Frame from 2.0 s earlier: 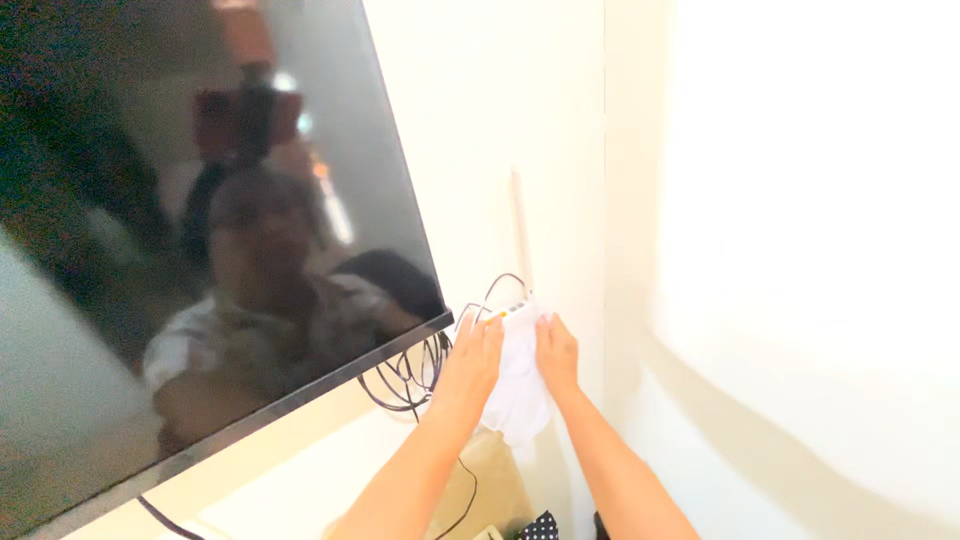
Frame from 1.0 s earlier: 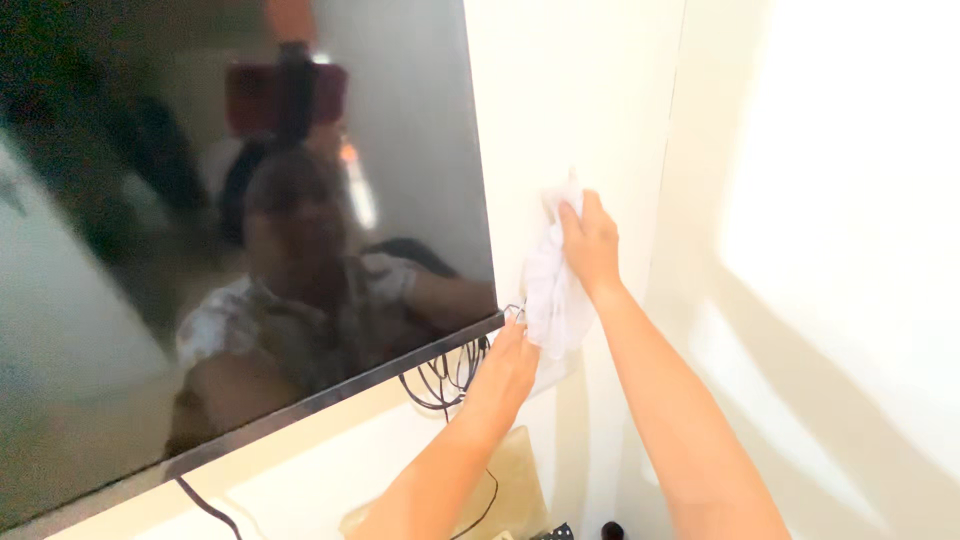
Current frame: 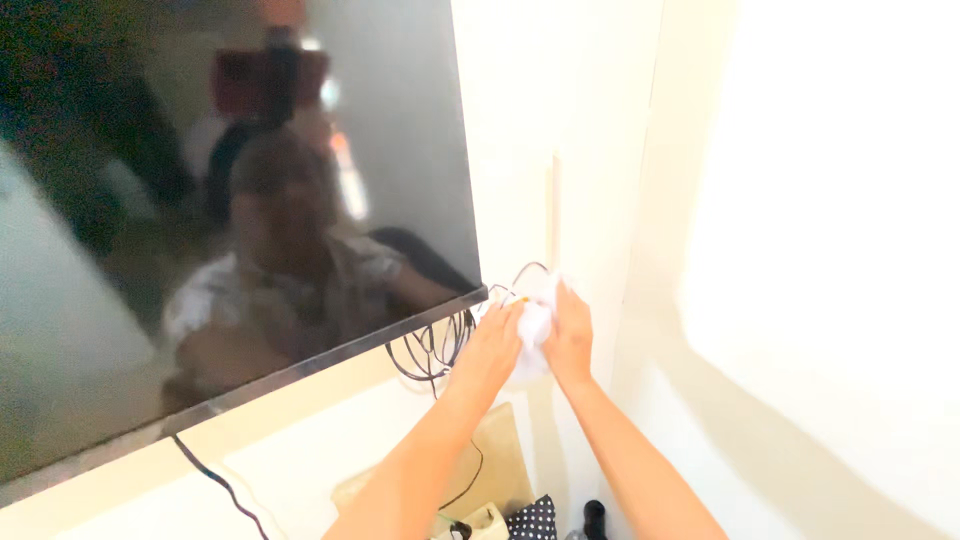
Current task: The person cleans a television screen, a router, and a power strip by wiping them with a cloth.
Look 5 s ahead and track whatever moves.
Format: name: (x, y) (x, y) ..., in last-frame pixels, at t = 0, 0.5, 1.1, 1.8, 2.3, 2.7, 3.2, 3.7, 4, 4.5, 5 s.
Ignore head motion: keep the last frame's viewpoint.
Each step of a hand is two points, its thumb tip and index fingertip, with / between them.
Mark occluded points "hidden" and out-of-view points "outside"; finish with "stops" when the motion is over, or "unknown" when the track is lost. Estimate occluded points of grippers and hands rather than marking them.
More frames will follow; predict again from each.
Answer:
white cleaning cloth: (534, 327) (541, 333) (470, 335) (481, 321) (491, 321) (485, 325) (486, 327) (487, 331) (490, 338) (494, 345) (512, 309)
left hand: (501, 348)/(508, 321) (529, 391)/(529, 332) (455, 350)/(442, 325) (473, 322)/(460, 306) (468, 297)/(432, 297) (449, 285)/(428, 287) (451, 289)/(430, 284) (460, 316)/(445, 309) (452, 333)/(449, 327) (487, 360)/(480, 329) (481, 394)/(480, 364)
right hand: (551, 314)/(552, 284) (540, 305)/(554, 297) (533, 285)/(566, 248) (525, 279)/(561, 243) (525, 282)/(565, 243) (524, 283)/(564, 247) (526, 283)/(564, 248) (533, 283)/(564, 248) (533, 285)/(563, 252) (543, 309)/(536, 282) (525, 297)/(522, 272)

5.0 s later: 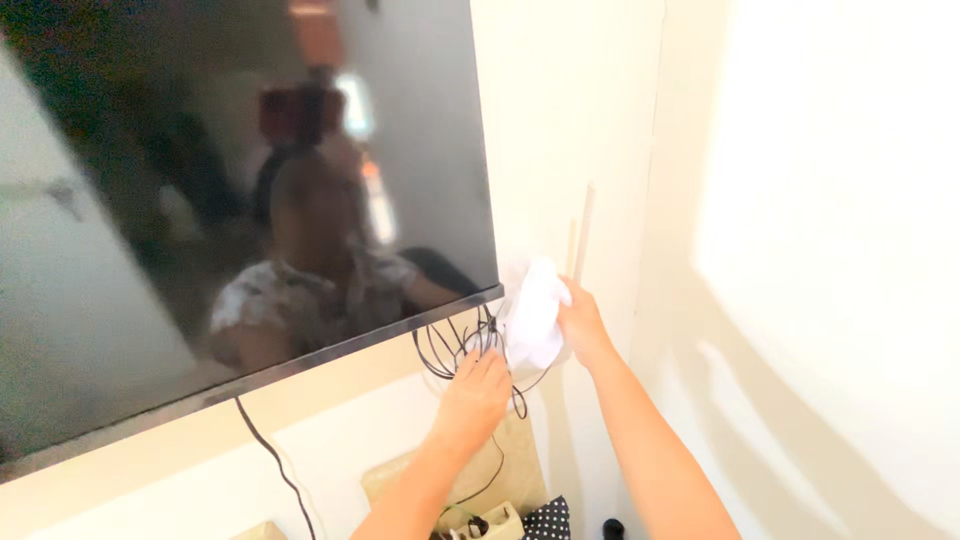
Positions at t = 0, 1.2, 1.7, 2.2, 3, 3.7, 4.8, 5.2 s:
white cleaning cloth: (534, 315) (504, 327) (585, 301) (614, 334) (574, 343) (567, 328) (544, 380) (540, 395)
left hand: (505, 387)/(505, 359) (488, 405)/(489, 357) (469, 381)/(489, 349) (469, 384)/(487, 351) (477, 400)/(459, 367) (481, 370)/(464, 357) (478, 378)/(472, 388) (483, 395)/(476, 385)
right hand: (546, 304)/(544, 281) (515, 289)/(518, 268) (567, 307)/(572, 295) (590, 334)/(593, 324) (584, 329)/(598, 319) (564, 322)/(594, 299) (557, 360)/(582, 339) (550, 366)/(572, 337)

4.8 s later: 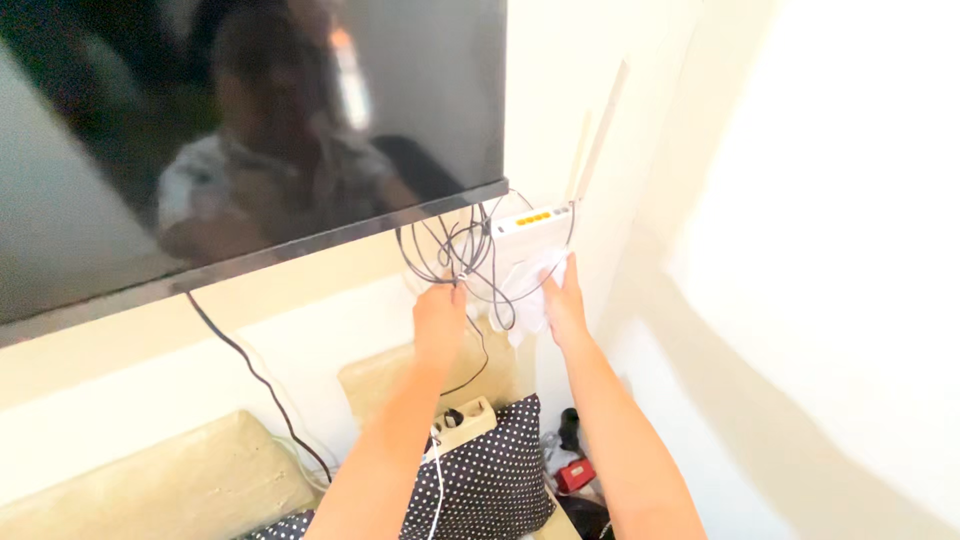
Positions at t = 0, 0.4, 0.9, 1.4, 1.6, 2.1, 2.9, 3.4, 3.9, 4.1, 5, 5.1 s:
white cleaning cloth: (528, 293) (523, 307) (498, 392) (478, 418) (472, 418) (476, 418) (483, 411) (480, 441) (402, 452) (412, 456) (374, 461) (361, 468)
left hand: (462, 286)/(455, 296) (467, 303)/(459, 294) (419, 399)/(417, 378) (387, 491)/(382, 468) (390, 498)/(385, 465) (400, 497)/(392, 462) (405, 503)/(391, 464) (407, 512)/(393, 471) (329, 539)/(332, 507) outside/(299, 527) outside/(310, 494) outside/(306, 477)
right hand: (544, 274)/(571, 253) (537, 279)/(563, 251) (510, 376)/(527, 371) (476, 452)/(482, 423) (462, 455)/(463, 438) (466, 443)/(467, 431) (469, 423)/(485, 414) (477, 447)/(489, 444) (383, 489)/(385, 469) (385, 493)/(381, 480) (371, 458)/(380, 438) (365, 456)/(377, 425)

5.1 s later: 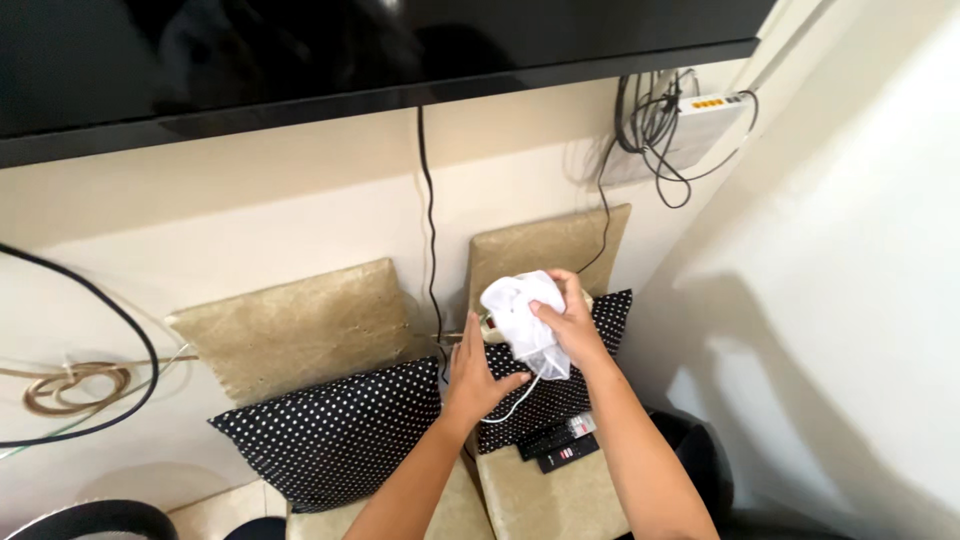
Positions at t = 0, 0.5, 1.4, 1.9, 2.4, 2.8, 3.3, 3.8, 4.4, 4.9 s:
white cleaning cloth: (526, 315) (514, 345) (495, 329) (520, 309) (522, 299) (509, 257) outside outside hidden hidden
left hand: (519, 372)/(476, 317) (498, 342)/(503, 338) (464, 349)/(473, 357) (462, 341)/(470, 347) (448, 343)/(455, 350) (408, 310)/(410, 313) (215, 223)/(211, 200) outside unknown
right hand: (532, 305)/(542, 279) (517, 352)/(518, 325) (506, 348)/(496, 330) (508, 321)/(510, 311) (522, 319)/(521, 311) (511, 262)/(512, 239) (538, 38)/outside (265, 38)/outside unknown

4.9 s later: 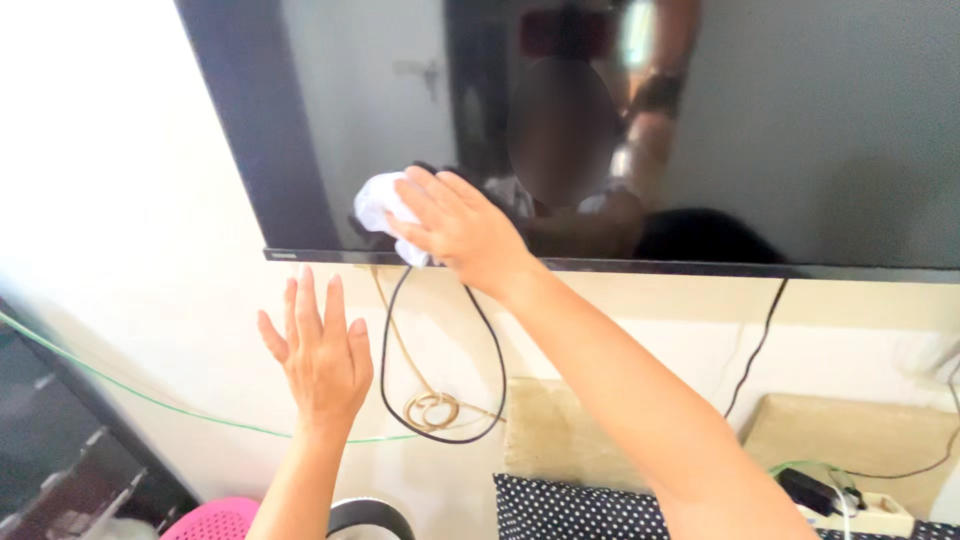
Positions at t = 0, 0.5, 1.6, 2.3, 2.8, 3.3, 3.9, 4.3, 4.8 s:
white cleaning cloth: (393, 212) (722, 202) (537, 174) (356, 195) (716, 180) (864, 138) (485, 65) (436, 159) (773, 126)
left hand: (358, 322)/(335, 281) (555, 297)/(534, 248) (395, 291)/(356, 246) (328, 310)/(295, 273) (568, 309)/(550, 260) (597, 303)/(581, 257) (311, 285)/(267, 235) (348, 296)/(313, 252) (558, 259)/(530, 206)
right hand: (436, 239)/(390, 213) (746, 247)/(717, 201) (561, 231)/(525, 174) (391, 239)/(343, 193) (715, 235)/(718, 177) (838, 187)/(867, 140) (466, 122)/(468, 52) (435, 193)/(405, 145) (746, 187)/(762, 130)

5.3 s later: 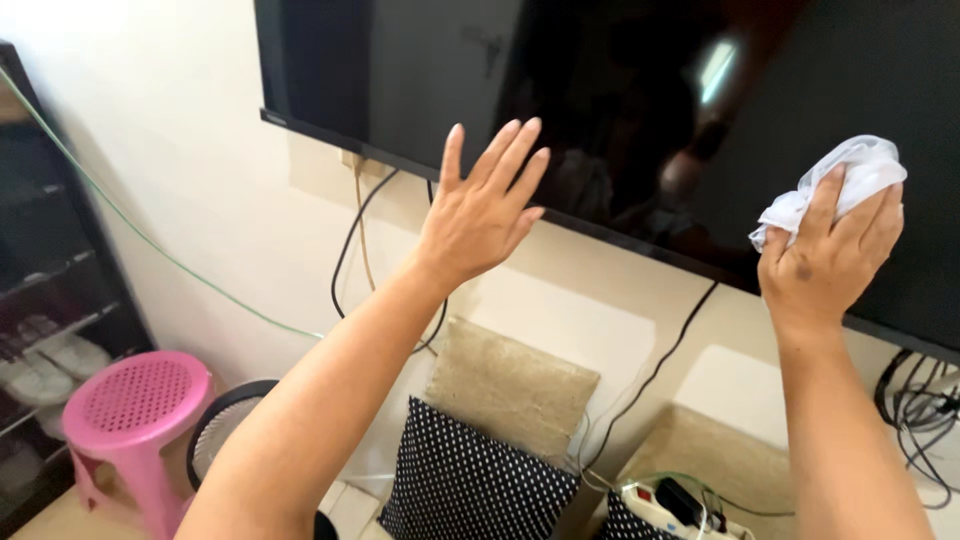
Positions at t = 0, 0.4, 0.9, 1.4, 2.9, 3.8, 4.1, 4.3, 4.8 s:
white cleaning cloth: (833, 187) (663, 32) outside (529, 97) outside (835, 98) outside outside outside
left hand: (539, 213)/(540, 153) (355, 120)/(340, 57) (251, 103)/(235, 50) (390, 142)/(381, 87) (244, 18)/outside (542, 103)/(547, 34) (681, 141)/(709, 71) (691, 160)/(729, 91) (422, 31)/outside
right hand: (779, 223)/(830, 183) (610, 81)/(656, 5) (370, 54)/outside (515, 156)/(508, 81) outside (797, 133)/(832, 68) outside outside (724, 24)/outside

